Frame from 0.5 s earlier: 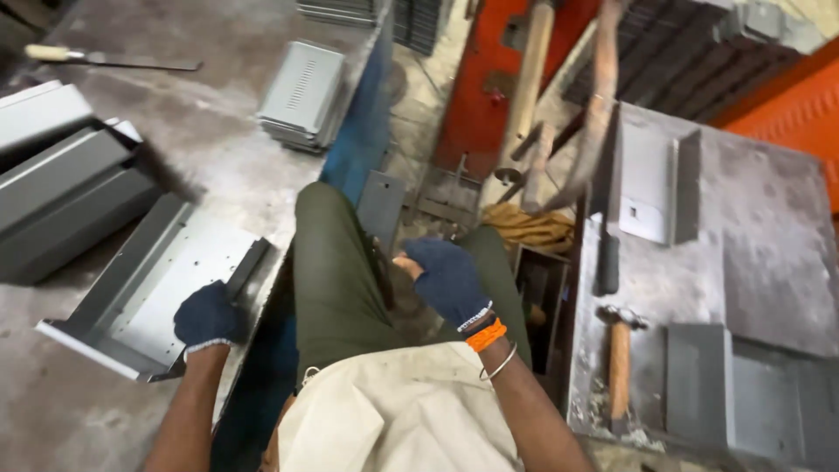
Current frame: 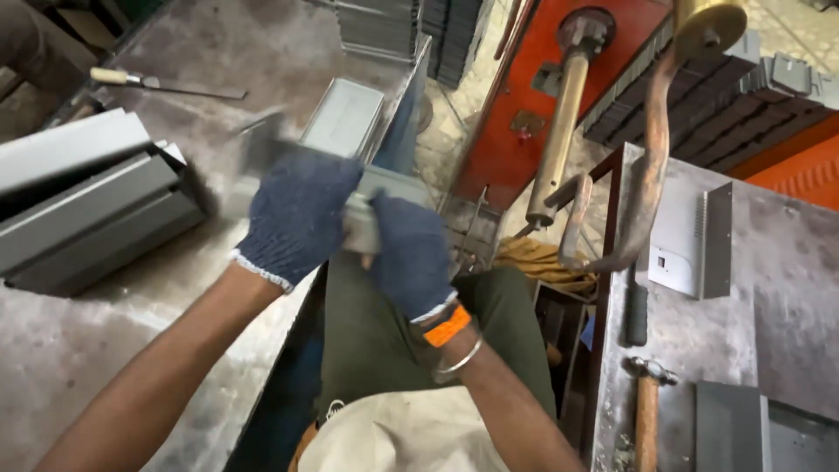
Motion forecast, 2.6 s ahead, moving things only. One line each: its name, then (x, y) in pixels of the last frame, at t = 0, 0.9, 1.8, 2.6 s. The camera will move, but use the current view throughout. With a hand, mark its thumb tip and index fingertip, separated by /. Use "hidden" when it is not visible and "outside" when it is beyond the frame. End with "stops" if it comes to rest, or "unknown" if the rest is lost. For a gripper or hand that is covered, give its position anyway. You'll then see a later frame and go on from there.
large gray metal tray panel with holes: (334, 194) (482, 148) (747, 281) (654, 261)
small gray vented metal plate: (343, 119) (363, 101) (474, 227) (468, 239)
left hand: (354, 210)/(348, 188) (335, 136)/(336, 128) (464, 214)/(506, 228) (459, 236)/(494, 240)
right hand: (370, 255)/(374, 185) (442, 215)/(494, 209) (739, 335)/(722, 316) (658, 318)/(645, 304)

